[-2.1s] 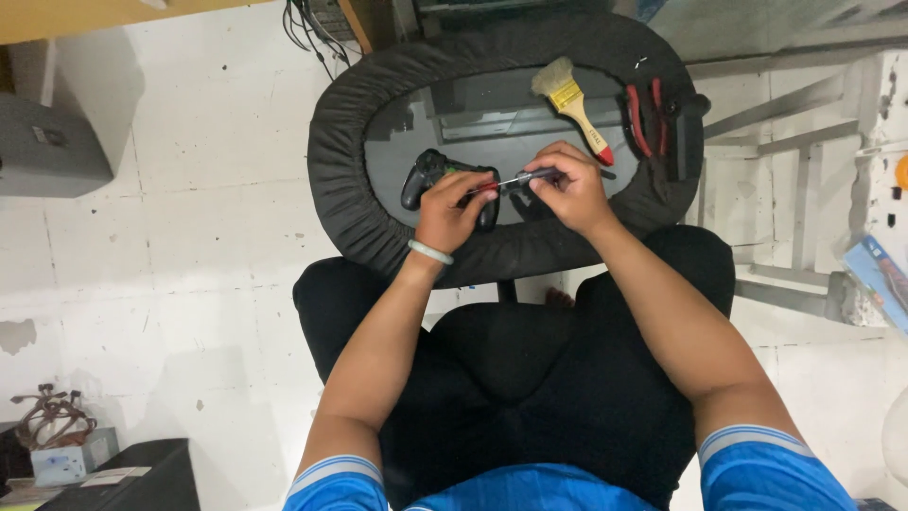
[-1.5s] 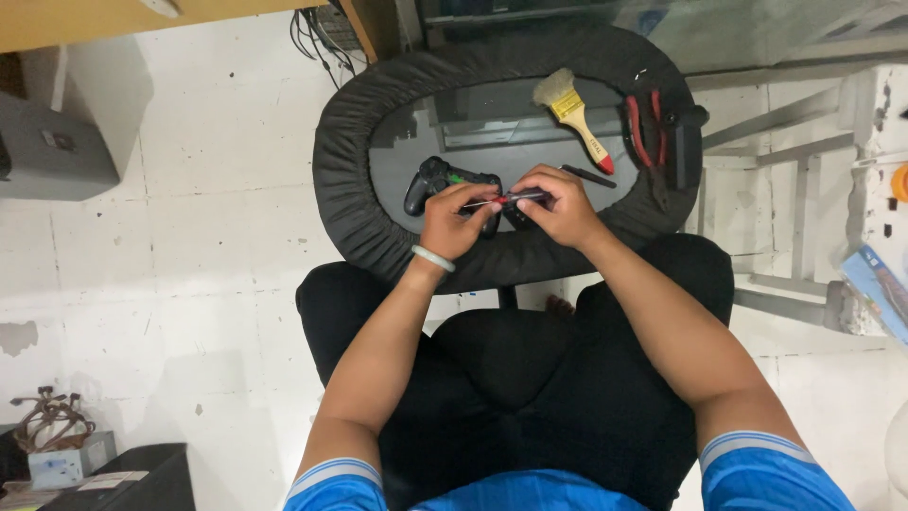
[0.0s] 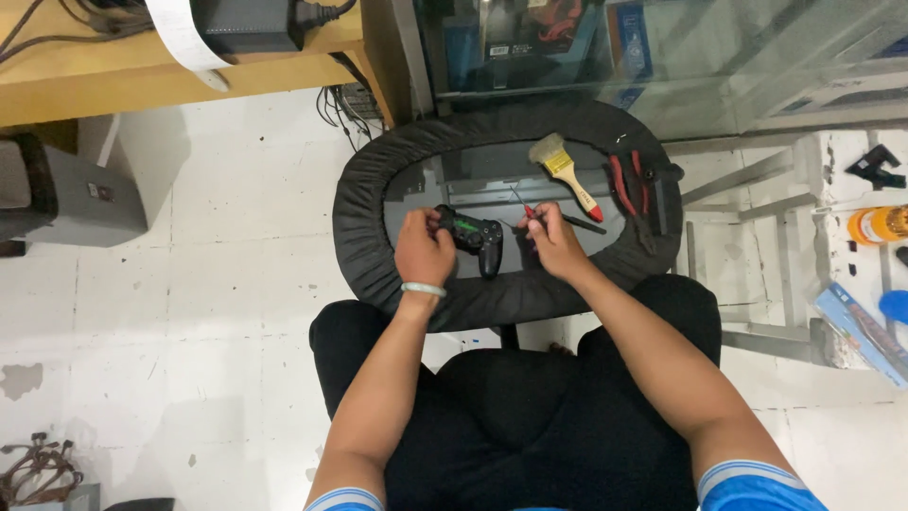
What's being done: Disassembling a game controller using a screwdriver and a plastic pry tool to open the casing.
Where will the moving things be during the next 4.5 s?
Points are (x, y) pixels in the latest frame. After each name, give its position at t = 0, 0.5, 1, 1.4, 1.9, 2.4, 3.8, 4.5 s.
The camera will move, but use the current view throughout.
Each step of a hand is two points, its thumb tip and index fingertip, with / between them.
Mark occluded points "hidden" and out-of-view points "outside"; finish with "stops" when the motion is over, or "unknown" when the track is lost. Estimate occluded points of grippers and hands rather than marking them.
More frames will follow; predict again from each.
black game controller: (467, 234) (449, 228) (470, 223) stops
red and black screwdriver: (531, 214) (511, 238) (532, 219) (524, 228) (518, 233) stops
left hand: (438, 233)/(435, 219) (465, 225)/(443, 234) (469, 240)/(471, 226) (466, 229)/(470, 220) (467, 226)/(469, 219) (470, 223)/(471, 224) (481, 232)/(467, 234) (475, 227)/(465, 237)
right hand: (534, 221)/(535, 215) (513, 246)/(513, 236) (532, 226)/(537, 209) (519, 236)/(521, 225) (516, 238)/(517, 227) (518, 236)/(517, 228) (520, 238)/(517, 231) (521, 240)/(514, 235)

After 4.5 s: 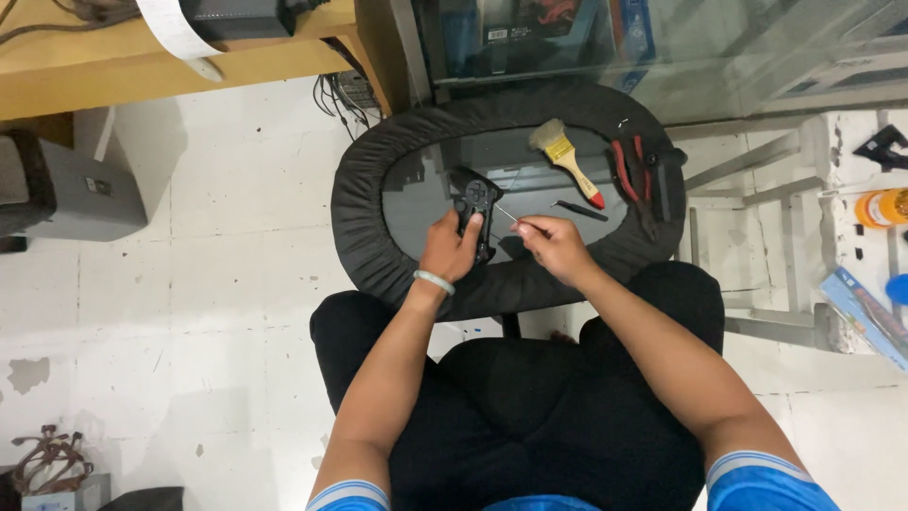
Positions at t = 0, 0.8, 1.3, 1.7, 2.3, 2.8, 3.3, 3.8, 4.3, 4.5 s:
black game controller: (475, 210) (489, 213) (480, 213) (480, 211) (482, 205) (484, 208) (484, 208) (493, 210) (497, 218) (503, 222)
red and black screwdriver: (521, 224) (520, 232) (510, 246) (504, 246) (522, 232) (523, 230) (525, 232) (534, 233) (559, 210) (541, 211)
left hand: (475, 216)/(466, 227) (489, 225)/(483, 223) (477, 232)/(482, 211) (468, 227)/(474, 206) (468, 220)/(474, 203) (470, 220)/(474, 198) (472, 220)/(473, 198) (481, 224)/(479, 201) (480, 225)/(489, 221) (491, 226)/(499, 228)
right hand: (523, 228)/(515, 224) (523, 229)/(518, 256) (508, 246)/(508, 258) (505, 245)/(498, 255) (521, 236)/(523, 234) (525, 236)/(520, 234) (526, 239)/(522, 236) (541, 241)/(538, 235) (537, 215)/(546, 219) (515, 227)/(524, 194)

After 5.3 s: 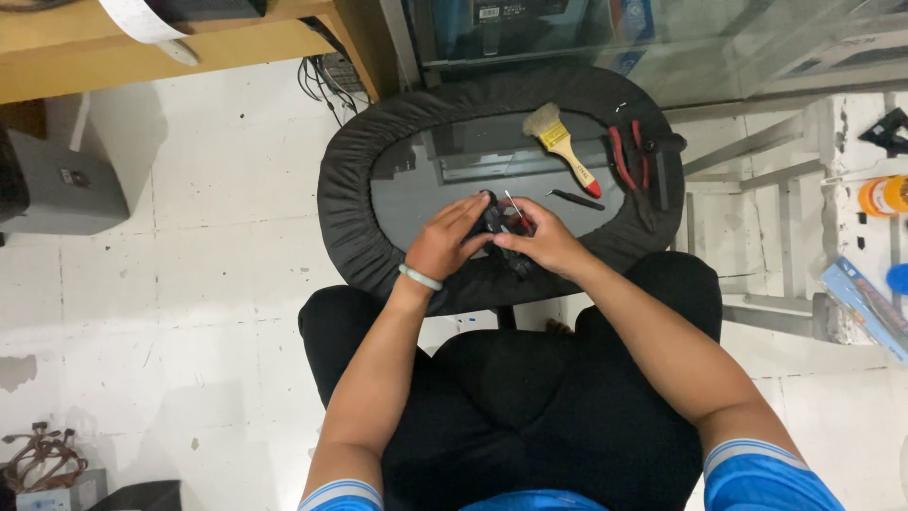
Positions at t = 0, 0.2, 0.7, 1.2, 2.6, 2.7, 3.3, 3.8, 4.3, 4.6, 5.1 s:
black game controller: (501, 231) (501, 233) (505, 248) (498, 210) (471, 232) (470, 226) (472, 204) stops
red and black screwdriver: (521, 216) (519, 219) (517, 225) (538, 219) (545, 214) (554, 209) (539, 189) (532, 213) (529, 221) stops
left hand: (492, 234)/(491, 194) (490, 232)/(489, 197) (493, 232)/(494, 204) (488, 236)/(465, 179) (440, 226)/(486, 205) (444, 227)/(479, 198) (490, 236)/(455, 181) (489, 226)/(442, 174) stops
right hand: (492, 239)/(499, 199) (492, 235)/(495, 199) (500, 238)/(498, 224) (500, 234)/(512, 198) (538, 218)/(543, 207) (545, 210)/(545, 203) (539, 203)/(544, 188) (529, 221)/(523, 208) (534, 226)/(525, 219) stops

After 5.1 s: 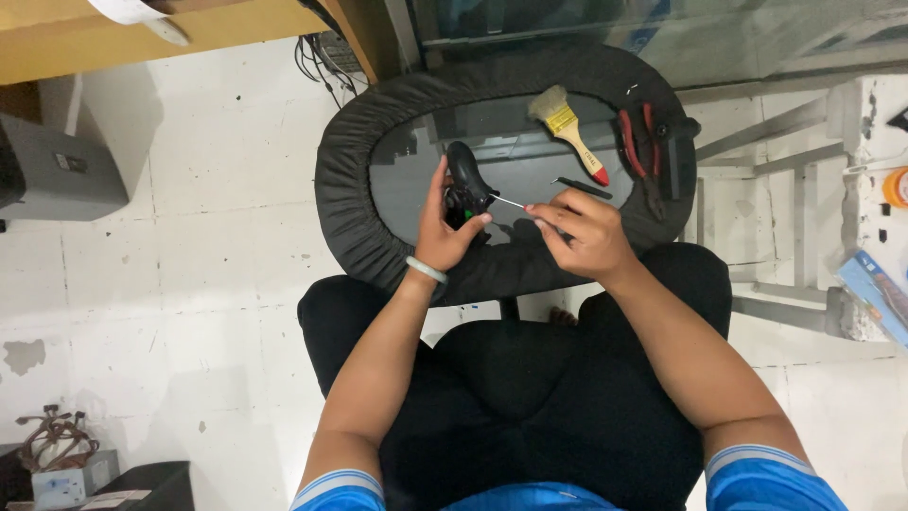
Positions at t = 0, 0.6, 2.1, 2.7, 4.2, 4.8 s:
black game controller: (465, 190) (468, 191) (469, 198) (506, 205) (478, 213) (462, 217)
red and black screwdriver: (529, 210) (532, 218) (523, 201) (554, 182) (538, 211) (516, 223)
left hand: (488, 217)/(439, 158) (487, 219)/(445, 158) (477, 203)/(432, 163) (490, 226)/(491, 185) (487, 224)/(470, 210) (440, 211)/(477, 191)
right hand: (535, 214)/(524, 210) (528, 221)/(527, 211) (488, 230)/(519, 211) (520, 212)/(548, 195) (548, 212)/(531, 221) (490, 246)/(500, 218)

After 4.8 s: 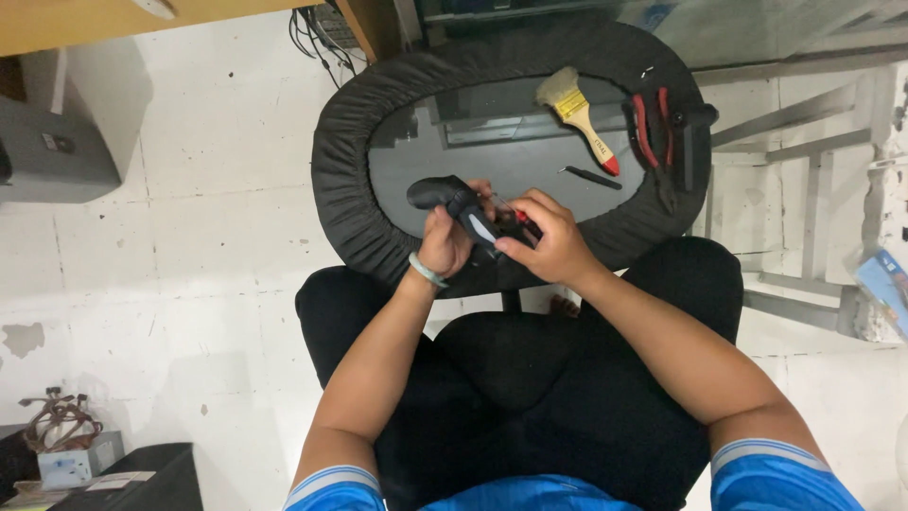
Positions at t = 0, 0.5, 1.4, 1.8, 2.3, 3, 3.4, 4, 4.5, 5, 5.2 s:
black game controller: (464, 210) (480, 196) (467, 193) (473, 193) (474, 193) (472, 196) (473, 200) stops
red and black screwdriver: (521, 217) (509, 223) (495, 226) (499, 220) (500, 216) (503, 217) (501, 228) (502, 229) (496, 225) stops
left hand: (441, 204)/(480, 182) (457, 178)/(471, 168) (410, 172)/(436, 177) (414, 171)/(451, 165) (417, 171)/(450, 167) (421, 174)/(453, 170) (425, 177)/(446, 181) (425, 185)/(445, 186) stops
right hand: (494, 241)/(504, 211) (493, 232)/(506, 225) (489, 234)/(490, 225) (493, 225)/(491, 218) (497, 222)/(494, 218) (504, 226)/(505, 223) (503, 237)/(507, 237) (503, 239)/(510, 243) (506, 237)/(507, 227) (500, 235)/(499, 239) (513, 233)/(507, 222)

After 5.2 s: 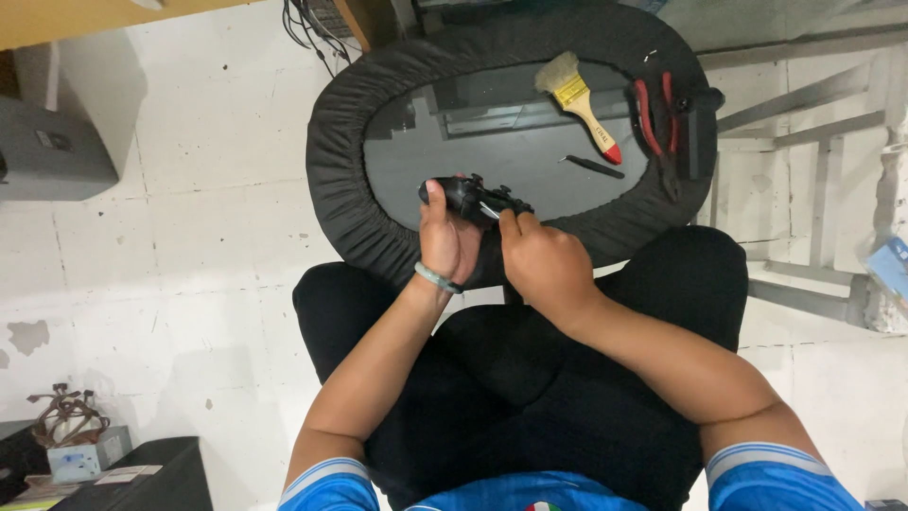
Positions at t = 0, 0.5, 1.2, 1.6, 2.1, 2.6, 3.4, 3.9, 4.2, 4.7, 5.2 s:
black game controller: (474, 200) (462, 203) (459, 200) (454, 196) (452, 195) (450, 192) (443, 186) (443, 184) (441, 188) (446, 186) (429, 177)
red and black screwdriver: (497, 216) (496, 227) (494, 227) (497, 225) (497, 229) (500, 232) (518, 187) (530, 193) stops
flat pry tool: hidden hidden hidden hidden hidden hidden hidden hidden hidden outside (468, 190)
left hand: (428, 183)/(444, 185) (432, 188)/(442, 190) (425, 191)/(424, 184) (434, 189)/(412, 172) (453, 195)/(417, 168) (464, 194)/(421, 164) (448, 181)/(408, 160) (443, 180)/(404, 161) (443, 187)/(414, 165) (449, 184)/(418, 163) (449, 177)/(406, 156)
right hand: (514, 227)/(508, 215) (505, 234)/(490, 227) (499, 232)/(482, 238) (503, 230)/(489, 235) (497, 234)/(489, 243) (503, 241)/(494, 247) (522, 198)/(526, 182) (702, 126)/(713, 107) (874, 132)/(897, 95) (907, 182)/(907, 126) (514, 228)/(490, 228)

